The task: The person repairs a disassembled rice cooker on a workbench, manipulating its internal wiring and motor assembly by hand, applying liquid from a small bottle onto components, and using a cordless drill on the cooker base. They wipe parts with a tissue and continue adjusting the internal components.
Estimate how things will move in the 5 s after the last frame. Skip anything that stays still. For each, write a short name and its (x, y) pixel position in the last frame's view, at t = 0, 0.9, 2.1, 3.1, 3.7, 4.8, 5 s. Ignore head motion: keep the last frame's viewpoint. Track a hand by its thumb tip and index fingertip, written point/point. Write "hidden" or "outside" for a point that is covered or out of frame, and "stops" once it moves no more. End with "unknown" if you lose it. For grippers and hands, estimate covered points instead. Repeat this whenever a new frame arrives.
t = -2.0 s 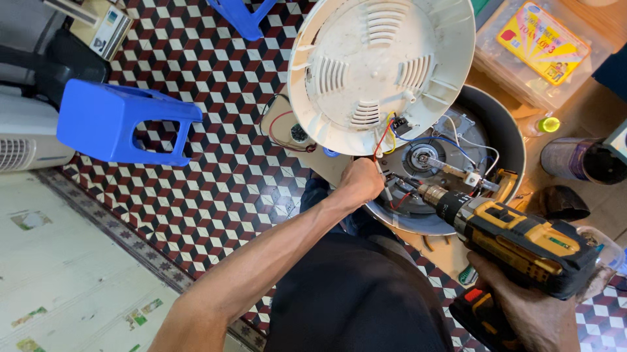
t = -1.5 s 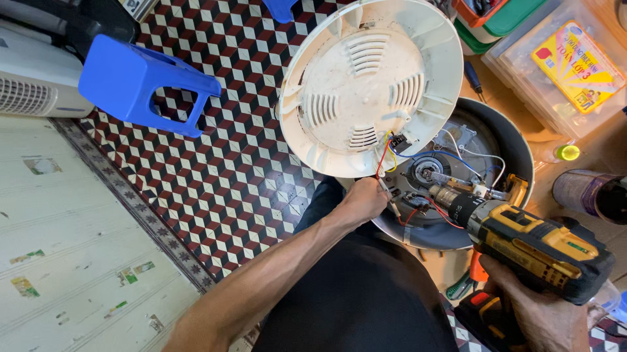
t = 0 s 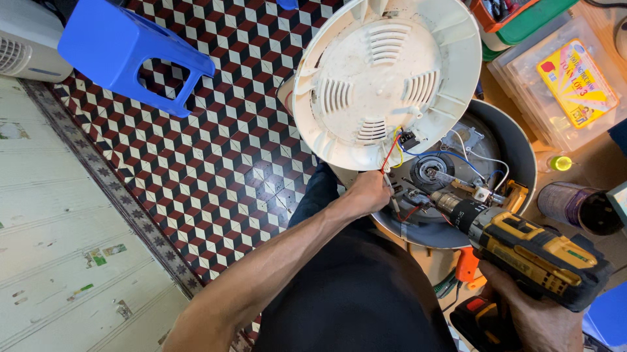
yellow and black cordless drill: (529, 252) (544, 250) (556, 225) (564, 189) (558, 180) (536, 154) (510, 152)
disassembled rice cooker: (453, 176) (455, 182) (462, 178) (468, 171) (469, 166) stops
left hand: (387, 189)/(384, 189) (407, 138)/(397, 137) (414, 137)/(405, 136) (413, 131)/(409, 134) (417, 130)/(411, 130) (419, 130)/(413, 129) (415, 131)/(417, 119)
right hand: (486, 268)/(498, 250) (499, 257)/(520, 238) (511, 236)/(534, 219) (517, 209)/(526, 195) (517, 206)/(527, 195) (504, 181)/(511, 168) (502, 179)/(517, 171)

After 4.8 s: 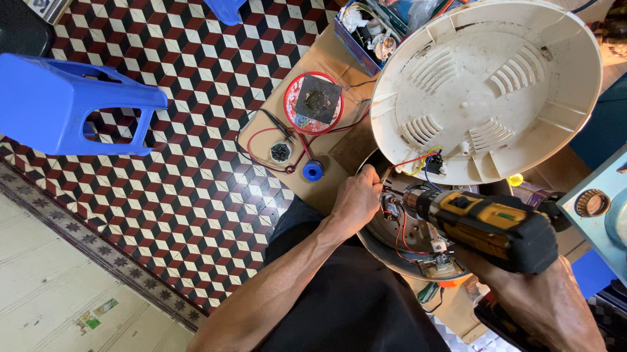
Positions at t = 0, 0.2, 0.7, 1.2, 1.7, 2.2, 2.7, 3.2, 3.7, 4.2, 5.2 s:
yellow and black cordless drill: (485, 227) (468, 226) (433, 219) (413, 232) (401, 229) (394, 238) (389, 238) (391, 242) (456, 268) outside outside
disassembled rice cooker: (431, 215) (432, 217) (433, 215) (430, 218) (429, 218) (428, 216) (427, 217) (425, 219) (430, 233) (409, 230) (419, 246)
left hand: (381, 185)/(376, 184) (379, 188)/(379, 174) (389, 178)/(377, 189) (383, 182)/(375, 184) (381, 183)/(373, 190) (385, 177)/(375, 187) (383, 175)/(374, 190) (386, 178)/(376, 185) (388, 184)/(394, 177) (387, 198)/(386, 179) (391, 219)/(388, 196)
right hand: (462, 258)/(466, 237) (460, 256)/(472, 240) (444, 242)/(455, 218) (434, 240)/(442, 221) (429, 245)/(441, 222) (423, 242)/(436, 211) (423, 238)/(447, 217) (426, 239)/(440, 200) (461, 253)/(492, 225) outside (518, 351)/(519, 350)

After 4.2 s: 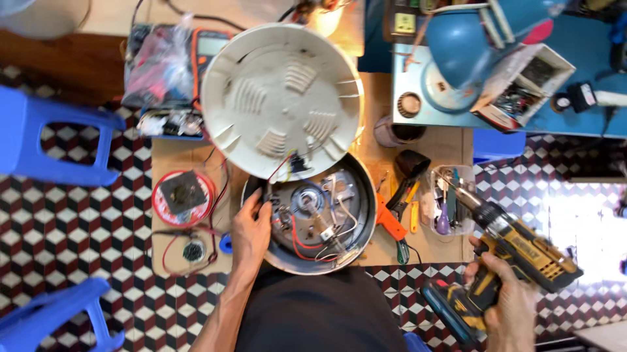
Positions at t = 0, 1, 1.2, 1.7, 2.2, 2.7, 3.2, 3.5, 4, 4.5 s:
yellow and black cordless drill: (511, 254) (474, 204) stops
disassembled rice cooker: (309, 210) (310, 214) (312, 214) (305, 213) (312, 211) (319, 194) (322, 191) (315, 208) (320, 209) (336, 196)
crumpled white tissue: hidden hidden hidden hidden hidden hidden hidden (449, 190) (446, 193) (402, 206)
left hand: (268, 203)/(260, 190) (272, 216)/(261, 202) (277, 218)/(265, 201) (269, 214)/(254, 200) (271, 208)/(253, 195) (271, 204)/(254, 195) (271, 202)/(254, 192) (276, 219)/(261, 205) (287, 225)/(270, 207) (330, 221)/(332, 200)
right hand: (486, 255)/(495, 240) (482, 221)/(485, 219) (457, 212)/(455, 208) (443, 189)/(443, 183) (442, 169)/(442, 171) (436, 166)/(437, 165) (450, 171)/(454, 162) (464, 192)/(470, 183) (463, 204)/(460, 194) (414, 219)/(414, 211)

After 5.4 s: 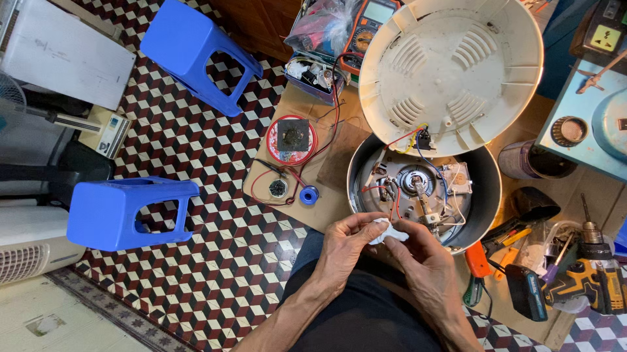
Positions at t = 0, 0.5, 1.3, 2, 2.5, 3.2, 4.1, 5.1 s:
disassembled rice cooker: (423, 190) (423, 190) (405, 196) (398, 198) stops
crumpled white tissue: (387, 232) (334, 209) (315, 153) (349, 171) (341, 174) (340, 172) (329, 167) (326, 215)
left hand: (381, 225)/(386, 220) (334, 208)/(341, 203) (321, 152)/(324, 149) (343, 169)/(345, 164) (340, 176)/(344, 172) (340, 175)/(343, 171) (334, 171)/(345, 160) (328, 221)/(338, 214)
right hand: (391, 246)/(394, 228) (362, 231)/(366, 217) (335, 184)/(360, 179) (341, 190)/(353, 187) (340, 191)/(355, 190) (345, 188)/(359, 188) (345, 205)/(356, 190) (327, 242)/(346, 232)

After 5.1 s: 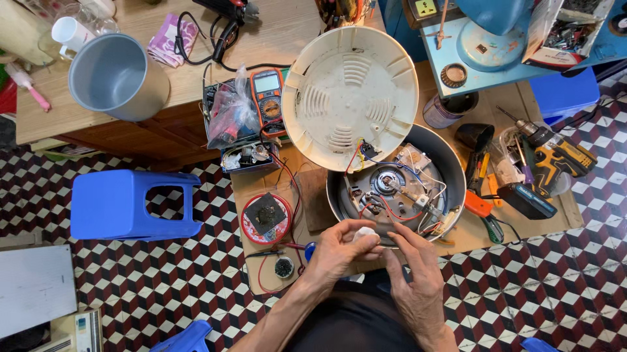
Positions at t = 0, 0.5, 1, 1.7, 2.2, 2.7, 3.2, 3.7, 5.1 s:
disassembled rice cooker: (395, 186) (395, 186) (395, 186) (395, 186) (395, 186) (400, 170) (423, 150) stops
crumpled white tissue: (364, 235) (386, 239) (438, 215) (453, 200) (437, 136) (420, 139) (468, 137) (441, 161) (388, 219)
left hand: (371, 237)/(372, 227) (390, 240)/(394, 238) (432, 218)/(439, 214) (451, 202)/(448, 196) (380, 200)/(353, 198) (352, 200)/(331, 196) (437, 166)/(417, 151) (447, 164)/(434, 158) (393, 223)/(383, 224)
right hand: (386, 253)/(394, 233) (394, 259)/(401, 232) (449, 227)/(448, 205) (472, 209)/(464, 191) (449, 140)/(447, 125) (428, 143)/(426, 139) (484, 139)/(476, 136) (505, 132)/(488, 133) (433, 122)/(437, 101)

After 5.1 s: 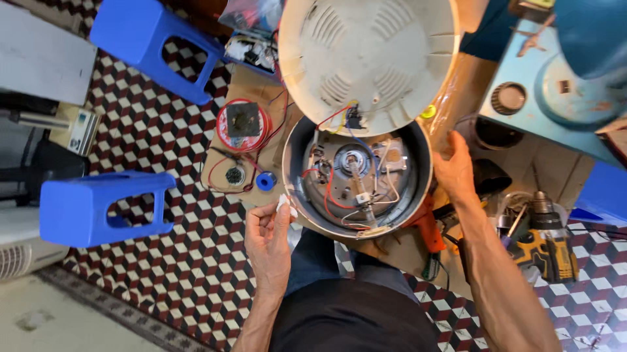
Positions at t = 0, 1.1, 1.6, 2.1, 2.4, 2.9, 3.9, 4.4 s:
crumpled white tissue: (285, 204) hidden (330, 230) hidden hidden hidden hidden (288, 222)
small clear bottle with green cap: (427, 114) (473, 183) (439, 245) (415, 223) (401, 222) (389, 221) (370, 285) (350, 271)
left hand: (283, 211)/(280, 205) (348, 231)/(345, 224) (349, 225)/(346, 219) (327, 199)/(324, 188) (329, 199)/(329, 188) (315, 201)/(316, 190) (294, 213)/(305, 202) (307, 212)/(313, 205)
right hand: (427, 147)/(450, 128) (458, 192)/(483, 179) (437, 267)/(456, 235) (416, 238)/(425, 212) (406, 237)/(415, 213) (403, 227)/(410, 203) (388, 301)/(405, 281) (360, 293)/(380, 270)

